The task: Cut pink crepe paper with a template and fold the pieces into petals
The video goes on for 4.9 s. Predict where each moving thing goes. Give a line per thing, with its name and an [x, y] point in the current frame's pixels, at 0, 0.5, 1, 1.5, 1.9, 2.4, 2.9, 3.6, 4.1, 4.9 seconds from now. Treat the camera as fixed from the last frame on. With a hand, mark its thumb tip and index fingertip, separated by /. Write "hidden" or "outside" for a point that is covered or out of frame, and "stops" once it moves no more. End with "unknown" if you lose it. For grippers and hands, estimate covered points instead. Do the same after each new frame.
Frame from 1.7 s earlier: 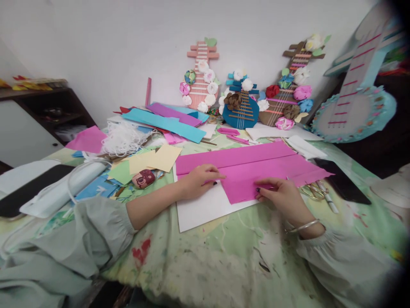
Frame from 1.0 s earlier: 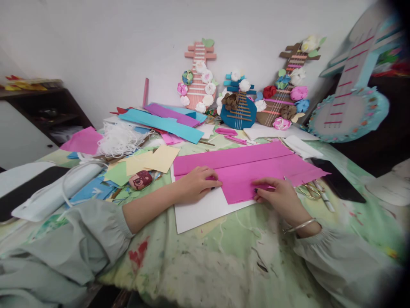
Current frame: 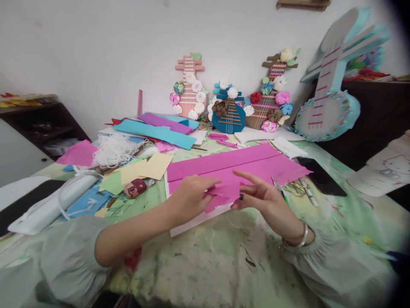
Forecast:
small pink crepe paper square: [223, 188] [211, 188] [205, 192] [203, 196] [203, 197] [203, 196] [204, 195] stops
left hand: [214, 192]/[223, 184] [210, 184]/[212, 183] [194, 199]/[201, 202] [195, 206]/[200, 211] [198, 203]/[201, 204] [198, 203]/[201, 202] [197, 202]/[201, 201] [197, 201]/[201, 200] [199, 200]/[200, 203] [188, 222]/[200, 218]
right hand: [238, 196]/[233, 172] [229, 180]/[225, 178] [218, 201]/[209, 201] [216, 203]/[211, 207] [213, 200]/[206, 205] [211, 204]/[206, 204] [211, 204]/[207, 205] [211, 203]/[206, 204] [209, 203]/[202, 206] [211, 202]/[205, 199]

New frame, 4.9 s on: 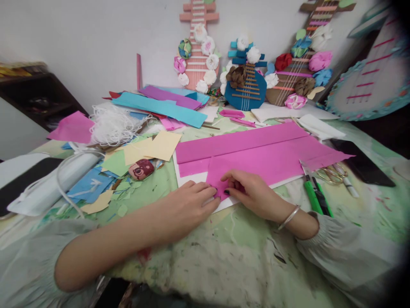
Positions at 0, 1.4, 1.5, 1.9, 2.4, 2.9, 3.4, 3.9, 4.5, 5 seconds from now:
left hand: [204, 210]/[217, 205] [205, 209]/[218, 203] [205, 209]/[218, 204] [206, 209]/[220, 204] [207, 212]/[226, 201] stops
right hand: [230, 188]/[222, 184] [233, 186]/[228, 191] [232, 186]/[228, 190] [228, 186]/[227, 189] [231, 185]/[229, 189] [229, 186]/[229, 189] [229, 185]/[228, 189] [230, 184]/[230, 186] [233, 191]/[235, 191] [244, 186]/[236, 186]

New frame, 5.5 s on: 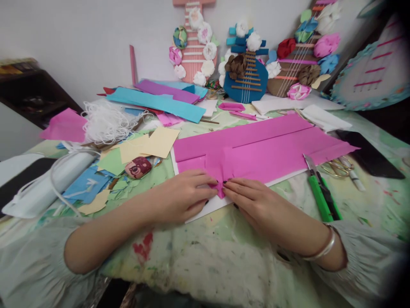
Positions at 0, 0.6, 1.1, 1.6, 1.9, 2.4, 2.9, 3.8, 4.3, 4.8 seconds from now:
left hand: [209, 199]/[219, 199] [210, 188]/[211, 189] [212, 186]/[212, 187] [212, 187]/[210, 184] [213, 185]/[213, 188] [211, 201]/[216, 196] [207, 209]/[218, 197] [205, 218]/[218, 199] [218, 247]/[218, 201] [217, 250]/[218, 205]
right hand: [239, 204]/[221, 191] [239, 214]/[217, 197] [239, 217]/[218, 201] [240, 217]/[218, 200] [238, 219]/[218, 202] [239, 216]/[220, 200] [232, 183]/[225, 182] [228, 185]/[224, 187] [237, 215]/[223, 202] [237, 213]/[223, 203]

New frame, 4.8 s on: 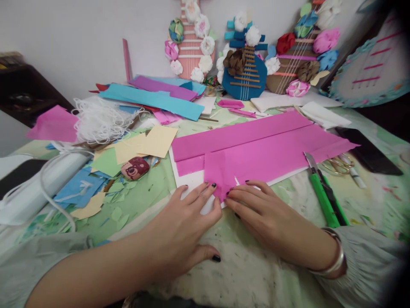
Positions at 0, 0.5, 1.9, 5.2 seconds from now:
small pink crepe paper square: [220, 174] [219, 174] [220, 175] [232, 194]
left hand: [220, 252]/[219, 205] [218, 256]/[218, 204] [200, 182]/[208, 175] [219, 220]/[230, 191]

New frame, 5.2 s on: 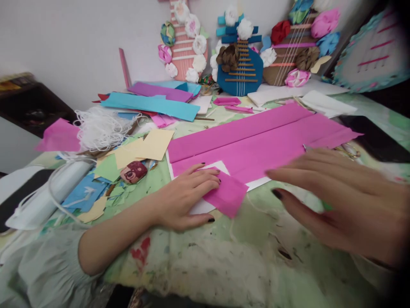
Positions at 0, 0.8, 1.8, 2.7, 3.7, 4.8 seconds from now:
small pink crepe paper square: [226, 192] [214, 172] [212, 175] [214, 183] [211, 187] [212, 188]
left hand: [214, 219]/[224, 190] [215, 202]/[220, 199] [211, 196]/[211, 157] [209, 200]/[217, 198] [201, 195]/[208, 200] [199, 197]/[209, 215]

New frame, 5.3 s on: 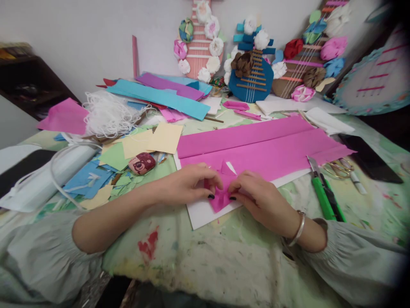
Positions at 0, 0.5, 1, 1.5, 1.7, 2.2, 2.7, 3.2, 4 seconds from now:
left hand: [214, 192]/[221, 194] [213, 187]/[220, 188] [214, 190]/[218, 199] [201, 221]/[216, 206] [199, 225]/[215, 208] [201, 225]/[219, 206] [203, 223]/[219, 208] [201, 224]/[220, 207] [190, 223]/[216, 201]
right hand: [235, 191]/[230, 196] [232, 193]/[227, 196] [230, 195]/[226, 198] [228, 195]/[227, 198] [228, 194]/[227, 198] [230, 195]/[226, 199] [232, 197]/[226, 200] [233, 203]/[222, 202] [235, 204]/[219, 200]

